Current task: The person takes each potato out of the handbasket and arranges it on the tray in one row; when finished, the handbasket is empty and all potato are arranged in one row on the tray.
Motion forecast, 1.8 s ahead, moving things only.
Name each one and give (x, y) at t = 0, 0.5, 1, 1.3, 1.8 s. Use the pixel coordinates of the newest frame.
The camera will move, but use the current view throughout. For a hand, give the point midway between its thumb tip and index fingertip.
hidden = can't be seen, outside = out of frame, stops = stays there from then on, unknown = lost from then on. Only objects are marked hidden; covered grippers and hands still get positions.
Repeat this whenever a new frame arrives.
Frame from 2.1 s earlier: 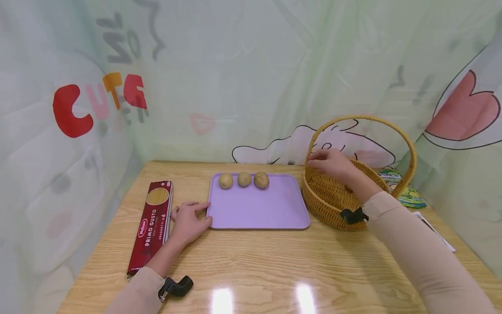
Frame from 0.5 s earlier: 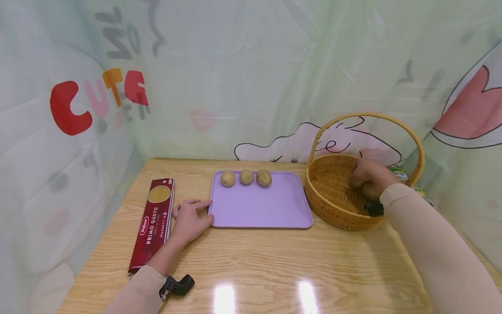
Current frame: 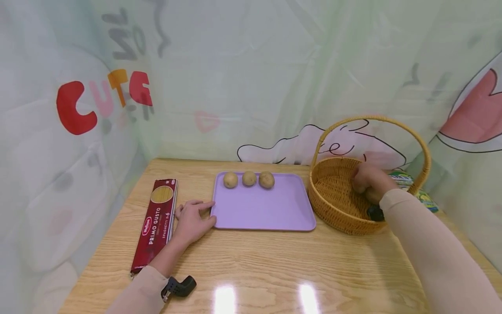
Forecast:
right hand: (369, 186) (360, 182) (348, 174) (340, 170) unknown

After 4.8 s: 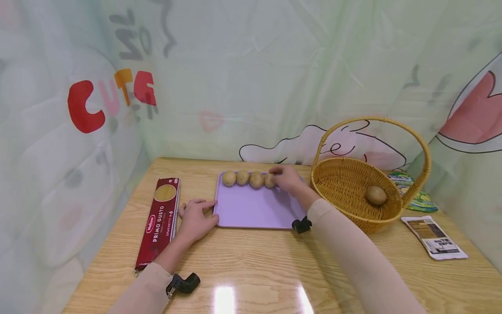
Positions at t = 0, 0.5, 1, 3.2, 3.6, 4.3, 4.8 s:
oval brown potato: (376, 195) (376, 195) (376, 195) (374, 195) (366, 195) (357, 188) (341, 176)
right hand: (283, 175) (289, 171) (305, 164) (384, 192) (372, 193) (363, 184) (349, 175)

